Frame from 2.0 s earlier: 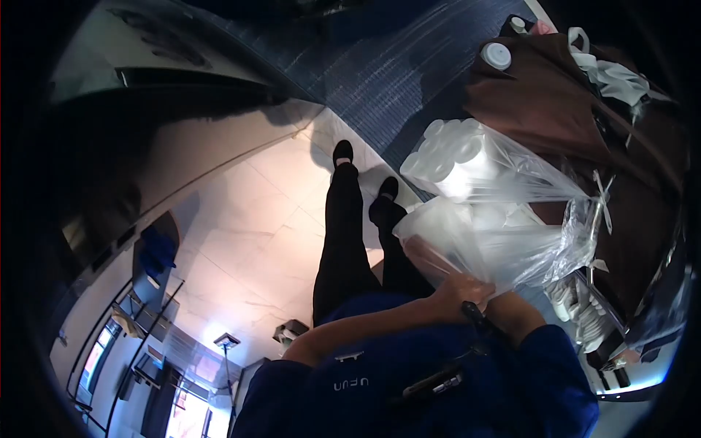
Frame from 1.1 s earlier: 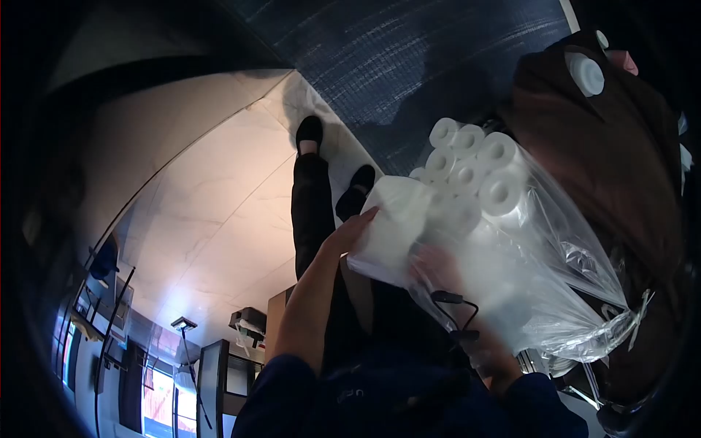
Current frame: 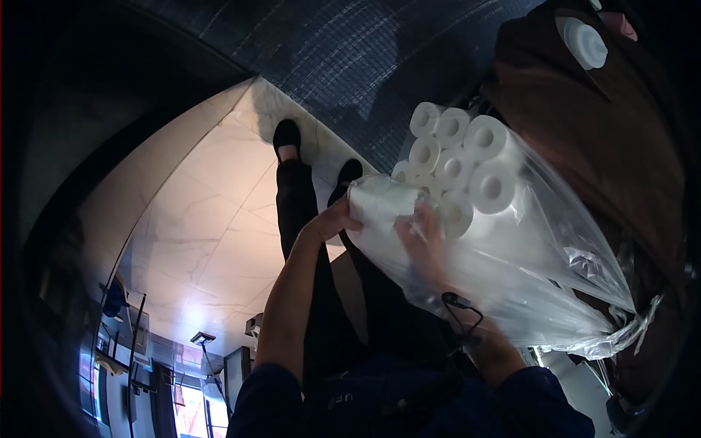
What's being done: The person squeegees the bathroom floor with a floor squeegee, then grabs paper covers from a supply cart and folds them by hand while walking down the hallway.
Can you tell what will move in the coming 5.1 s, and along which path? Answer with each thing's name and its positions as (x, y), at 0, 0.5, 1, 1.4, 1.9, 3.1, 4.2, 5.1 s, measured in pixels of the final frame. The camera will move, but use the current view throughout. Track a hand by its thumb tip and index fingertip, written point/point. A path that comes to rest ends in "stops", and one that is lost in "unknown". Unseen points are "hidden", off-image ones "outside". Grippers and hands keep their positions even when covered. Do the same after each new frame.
clear plastic bag of tissues: (471, 274) (475, 271) (474, 265) (481, 264) (483, 268) (467, 260) (459, 252) (462, 251)
left hand: (362, 230)/(367, 189) (369, 194)/(375, 178) (360, 171)/(379, 178) (370, 172)/(391, 177) (368, 173)/(389, 177) (367, 170)/(380, 182) (378, 174)/(381, 183) (358, 165)/(378, 177)
right hand: (398, 229)/(413, 208) (397, 228)/(411, 203) (401, 224)/(407, 202) (407, 221)/(411, 199) (406, 226)/(410, 205) (401, 205)/(397, 184) (399, 206)/(397, 185) (413, 202)/(409, 171)

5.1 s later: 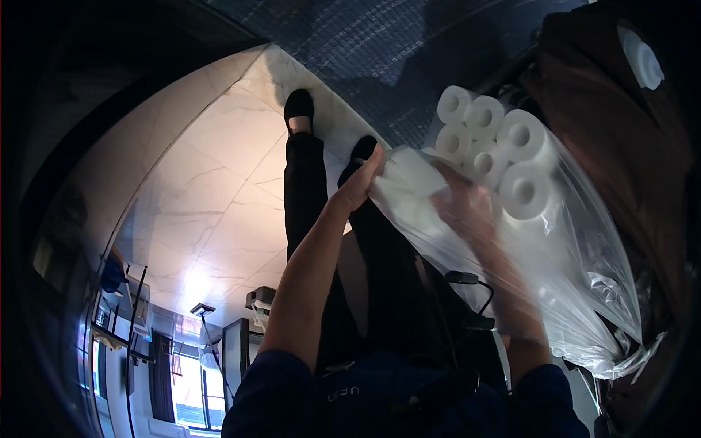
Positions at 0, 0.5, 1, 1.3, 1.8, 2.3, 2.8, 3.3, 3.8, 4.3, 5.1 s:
clear plastic bag of tissues: (482, 252) (485, 255) (496, 264) (509, 260) (588, 323) stops
stack of white paper tissues: (422, 181) (466, 232) (516, 289) (528, 341) (529, 341) (527, 353) (545, 400) (551, 419) outside outside (543, 427)
left hand: (378, 146)/(398, 160) (398, 146)/(405, 166) (383, 142)/(382, 152) (405, 181)/(395, 170) (531, 319)/(517, 309) (533, 380)/(541, 354) (536, 425)/(563, 409) outside outside outside outside/(566, 414)
right hand: (438, 195)/(437, 161) (474, 254)/(471, 253) (524, 324)/(533, 316) (526, 362)/(536, 345) (525, 356)/(534, 342) (523, 366)/(530, 352) (537, 389)/(546, 380) (546, 394)/(554, 382) (552, 422)/(565, 408) (550, 421)/(559, 404) (555, 430)/(565, 406)

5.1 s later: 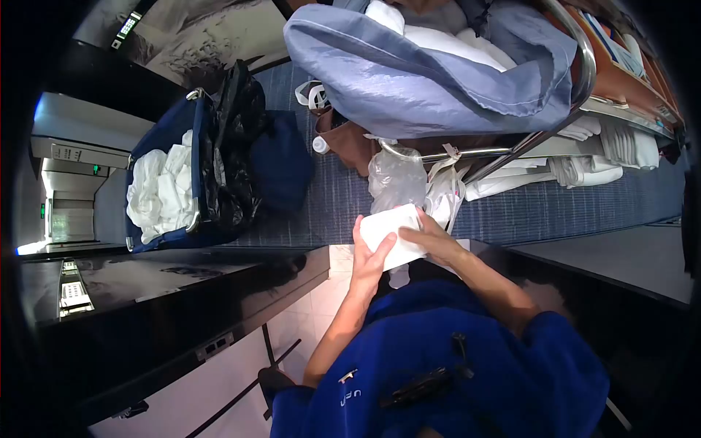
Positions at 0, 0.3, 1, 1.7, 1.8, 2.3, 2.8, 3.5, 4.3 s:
stack of white paper tissues: (392, 235) (388, 246) (371, 258) (365, 260) (367, 258) (372, 257) (351, 307) (356, 318) (367, 322)
single white tissue sheet: hidden hidden (327, 257) (327, 257) (327, 257) (327, 257) (327, 257) (362, 246) hidden
left hand: (386, 234)/(365, 218) (375, 236)/(375, 227) (339, 250)/(359, 236) (340, 250)/(363, 236) (340, 249)/(362, 235) (345, 248)/(365, 240) (332, 303)/(349, 293) (351, 315)/(355, 318) (360, 318)/(363, 320)
right hand: (402, 225)/(396, 214) (398, 234)/(394, 222) (399, 234)/(396, 231) (395, 250)/(397, 246) (394, 252)/(396, 246) (388, 248)/(377, 244) (357, 305)/(357, 299) (367, 246)/(369, 239) (448, 265)/(452, 261)

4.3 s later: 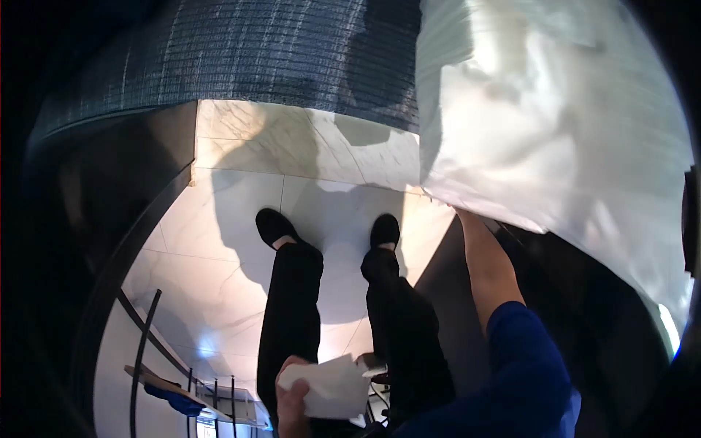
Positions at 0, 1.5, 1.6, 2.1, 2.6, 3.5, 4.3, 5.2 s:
clear plastic bag of tissues: (553, 142) (553, 142) (553, 142) (553, 142) (553, 142) (553, 142) (553, 142) (525, 99)

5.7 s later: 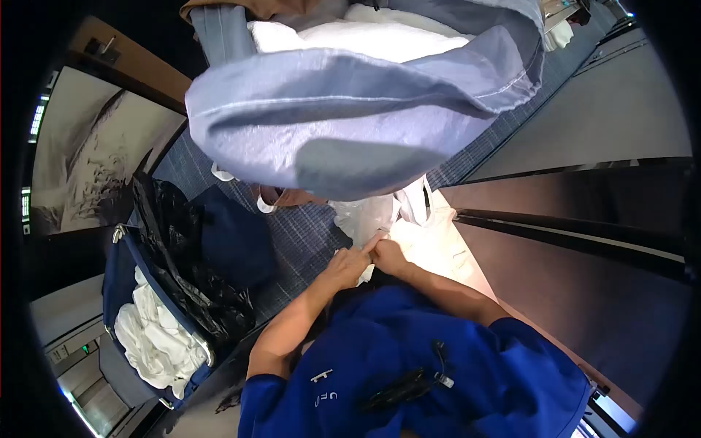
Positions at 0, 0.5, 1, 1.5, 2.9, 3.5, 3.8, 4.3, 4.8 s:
clear plastic bag of tissues: (367, 219) (334, 219) (341, 214) (356, 215) (351, 227) (354, 234) (358, 234) stops
stack of white paper tissues: (364, 274) (320, 273) (361, 272) (360, 268) (374, 281) stops
left hand: (354, 267)/(371, 244) (313, 275)/(317, 269) (351, 275)/(356, 261) (357, 269)/(357, 268) (383, 274)/(380, 269) stops
right hand: (371, 251)/(371, 249) (355, 282)/(353, 278) (354, 240)/(355, 243) (389, 225)/(396, 236) (361, 246)/(352, 241) (367, 249)/(371, 243) stops

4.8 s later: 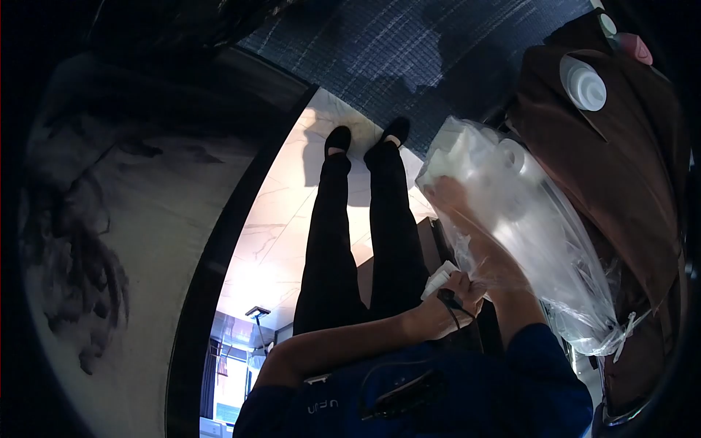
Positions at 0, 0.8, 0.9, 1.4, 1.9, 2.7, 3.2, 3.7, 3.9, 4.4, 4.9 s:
clear plastic bag of tissues: (506, 232) (503, 233) (504, 234) (504, 241) (504, 237) (569, 287) (569, 287) (569, 287) (569, 287) (569, 287) hidden
stack of white paper tissues: (440, 279) (439, 282) (439, 282) (440, 283) (438, 281) (483, 361) hidden hidden hidden hidden hidden
stack of white paper tissues: hidden hidden hidden hidden hidden (547, 367) (605, 412) hidden hidden hidden hidden
left hand: (472, 306)/(472, 295) (467, 308)/(469, 297) (467, 309)/(470, 299) (464, 309)/(470, 299) (469, 309)/(472, 296) (482, 368)/(498, 342) unknown
right hand: (431, 191)/(437, 184) (430, 199)/(439, 191) (430, 199)/(438, 191) (429, 210)/(435, 209) (435, 203)/(438, 200) (539, 379)/(544, 378) (600, 422)/(622, 393) unknown

